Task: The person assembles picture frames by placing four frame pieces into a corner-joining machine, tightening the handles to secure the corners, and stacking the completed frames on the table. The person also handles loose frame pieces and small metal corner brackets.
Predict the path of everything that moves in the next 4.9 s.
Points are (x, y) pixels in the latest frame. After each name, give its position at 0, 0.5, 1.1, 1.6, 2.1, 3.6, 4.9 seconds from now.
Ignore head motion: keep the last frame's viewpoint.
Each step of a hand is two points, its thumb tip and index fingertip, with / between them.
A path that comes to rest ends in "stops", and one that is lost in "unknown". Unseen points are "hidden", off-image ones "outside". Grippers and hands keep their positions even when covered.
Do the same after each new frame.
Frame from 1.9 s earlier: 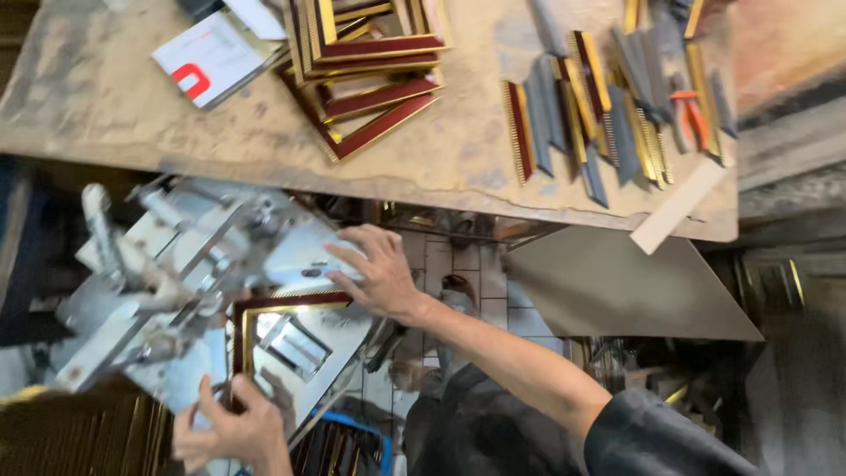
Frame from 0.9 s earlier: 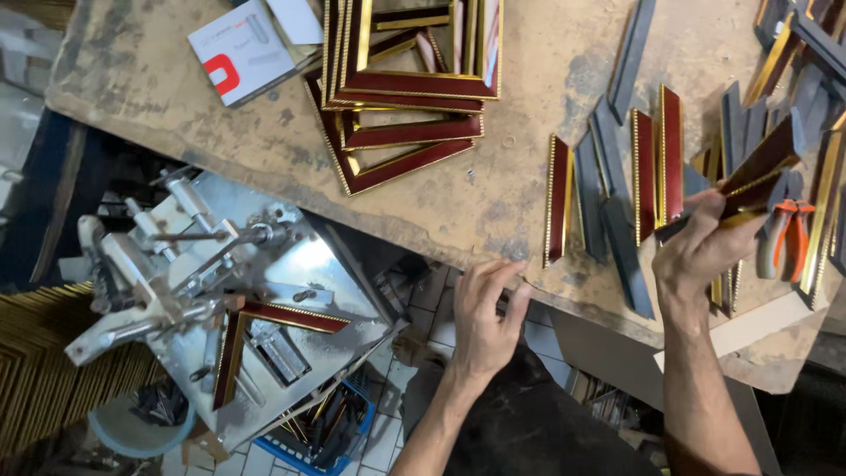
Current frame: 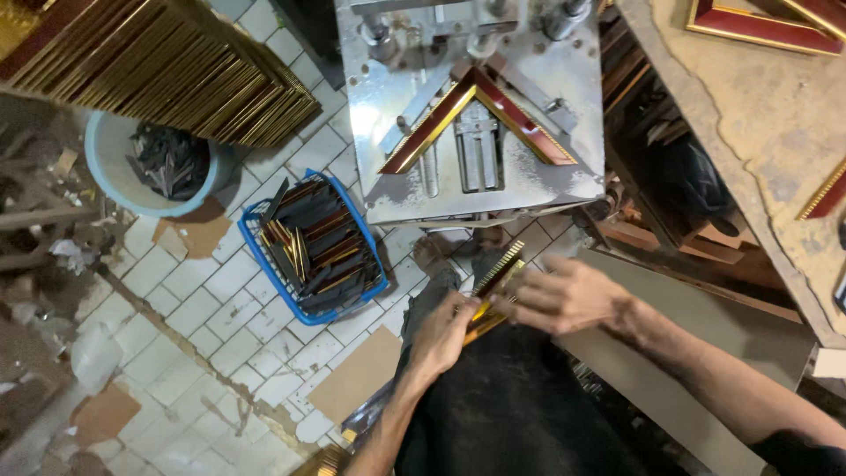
red and gold picture frame assembly: (473, 87) (457, 123) (471, 160) (471, 160) (471, 160) (473, 163) (482, 160)
short red and gold frame piece: (486, 321) (424, 203) (444, 115) (443, 118) (451, 115) hidden hidden
long red and gold frame piece: (500, 272) (489, 150) (511, 110) (505, 117) (505, 112) hidden hidden
left hand: (470, 301)/(465, 307) (404, 245)/(392, 221) (436, 147)/(430, 123) (439, 149)/(434, 127) (468, 167)/(462, 136) (433, 175)/(393, 158) (442, 142)/(432, 123)
right hand: (521, 309)/(503, 295) (515, 173)/(514, 151) (527, 147)/(525, 122) (517, 146)/(514, 125) (506, 136)/(524, 120) (528, 151)/(524, 116) (512, 142)/(516, 118)

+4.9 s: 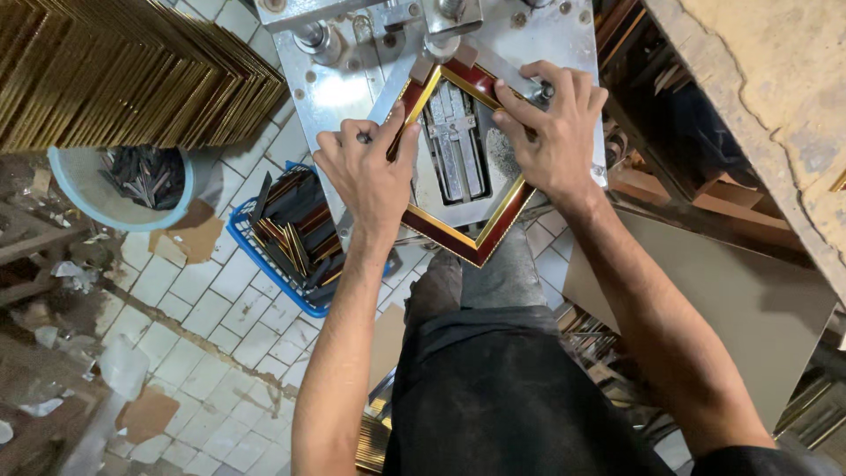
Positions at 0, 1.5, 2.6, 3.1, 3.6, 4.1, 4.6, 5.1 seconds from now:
red and gold picture frame assembly: (460, 159) outside hidden hidden hidden hidden hidden hidden
left hand: (415, 132)/(400, 112) (558, 170)/(535, 137) outside (729, 48)/(708, 67) outside outside (600, 6)/outside outside
right hand: (496, 122)/(498, 93) (767, 120)/(804, 71) outside outside outside (830, 47)/(819, 2) outside outside

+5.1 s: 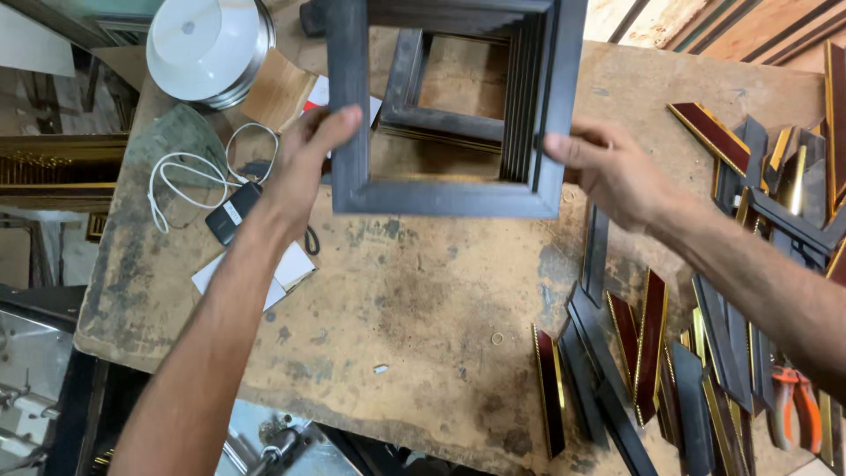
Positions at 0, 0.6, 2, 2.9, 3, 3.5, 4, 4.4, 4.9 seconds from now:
stack of red and gold frames: (452, 103) (466, 68) (471, 78) (463, 57) (464, 52) (479, 63) (458, 68) (403, 63) (377, 67)
stack of black-backed gold-edged frames: (447, 93) (447, 93) (448, 140) hidden hidden hidden hidden hidden hidden
left hand: (348, 120)/(358, 116) (387, 38)/(396, 55) (424, 150)/(444, 150) (412, 151)/(431, 149) (375, 167)/(385, 166) (332, 47)/(355, 54) (353, 56)/(380, 63) (321, 61)/(341, 69) (264, 57)/(276, 72)
right hand: (550, 145)/(529, 136) (544, 67)/(534, 87) (413, 69)/(437, 94) (411, 45)/(437, 71) outside (571, 82)/(525, 83) (540, 86)/(509, 97) (495, 78)/(472, 87) (513, 73)/(493, 76)

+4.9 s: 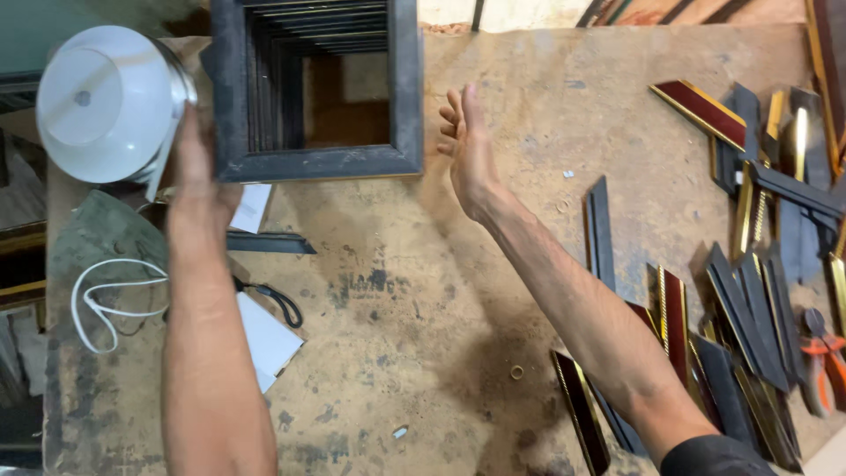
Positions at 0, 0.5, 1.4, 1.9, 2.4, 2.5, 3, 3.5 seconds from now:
short red and gold frame piece: (580, 410) (580, 410) (515, 399) outside outside outside outside outside
long red and gold frame piece: hidden hidden (691, 323) outside outside outside outside outside
left hand: (183, 112)/(203, 120) (511, 415)/(499, 394) (517, 426)/(498, 401) outside outside outside outside outside
right hand: (473, 83)/(448, 82) outside (680, 321)/(694, 308) outside outside outside outside (347, 427)/(328, 411)

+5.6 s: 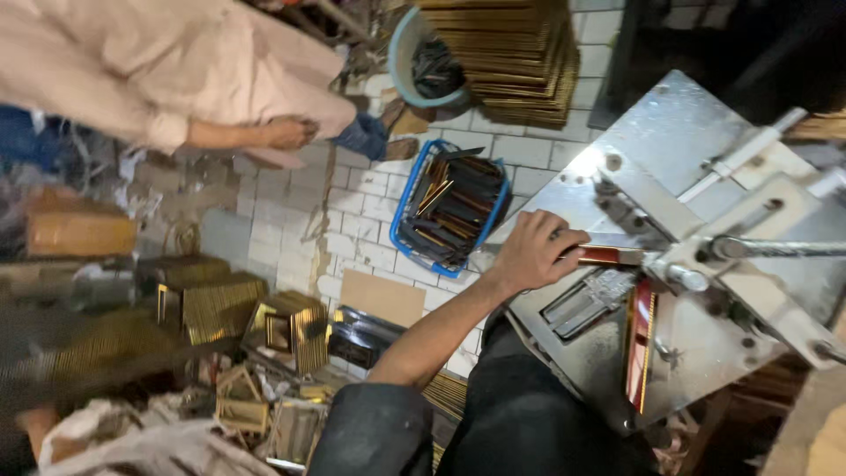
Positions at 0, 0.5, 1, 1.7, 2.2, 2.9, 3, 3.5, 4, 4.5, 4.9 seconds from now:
left hand: (581, 254)/(584, 238) (584, 249)/(589, 234) (575, 261)/(576, 247) (543, 262)/(544, 241) (539, 262)/(544, 243) (535, 264)/(539, 244) (535, 264)/(539, 244) (532, 263)/(536, 244) (526, 254)/(529, 242) (531, 257)/(535, 247) (531, 256)/(530, 241)

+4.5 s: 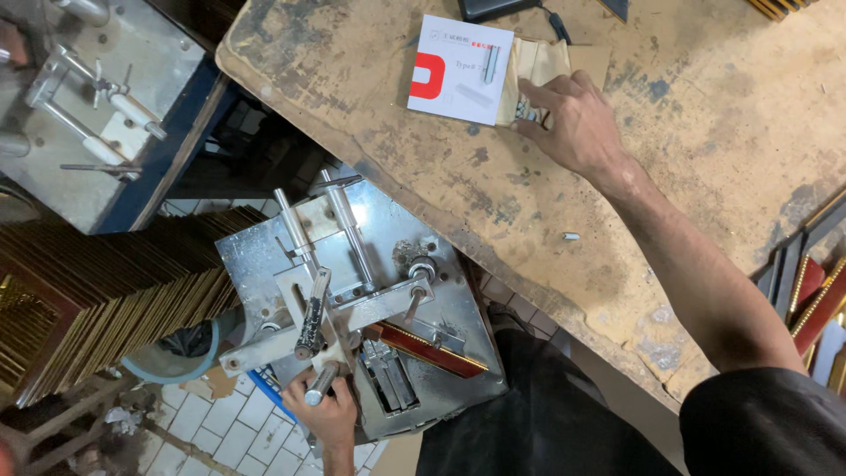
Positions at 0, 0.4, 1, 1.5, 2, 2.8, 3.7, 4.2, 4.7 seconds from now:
long silver strip of nails: (554, 144) (576, 158) (576, 158) (576, 158) (576, 158) (578, 155) (438, 392) (396, 336) hidden
short silver strip of nails: hidden hidden (534, 71) (532, 179) (548, 231) (548, 231) (548, 231) hidden hidden
medium silver strip of nails: hidden hidden hidden hidden (497, 84) (556, 207) (556, 207) hidden hidden
left hand: (333, 375)/(326, 368) (336, 371)/(322, 367) (337, 375)/(323, 370) (335, 376)/(325, 371) (331, 375)/(322, 368) (331, 365)/(319, 364) (410, 383)/(386, 362) (428, 367)/(382, 332) (408, 372)/(399, 365)
right hand: (517, 131)/(524, 95) (517, 110)/(523, 97) (552, 69)/(545, 73) (526, 173)/(524, 161) (500, 82)/(496, 74) (589, 170)/(579, 153) (451, 392)/(441, 389) (407, 331)/(409, 326) (408, 365)/(396, 358)

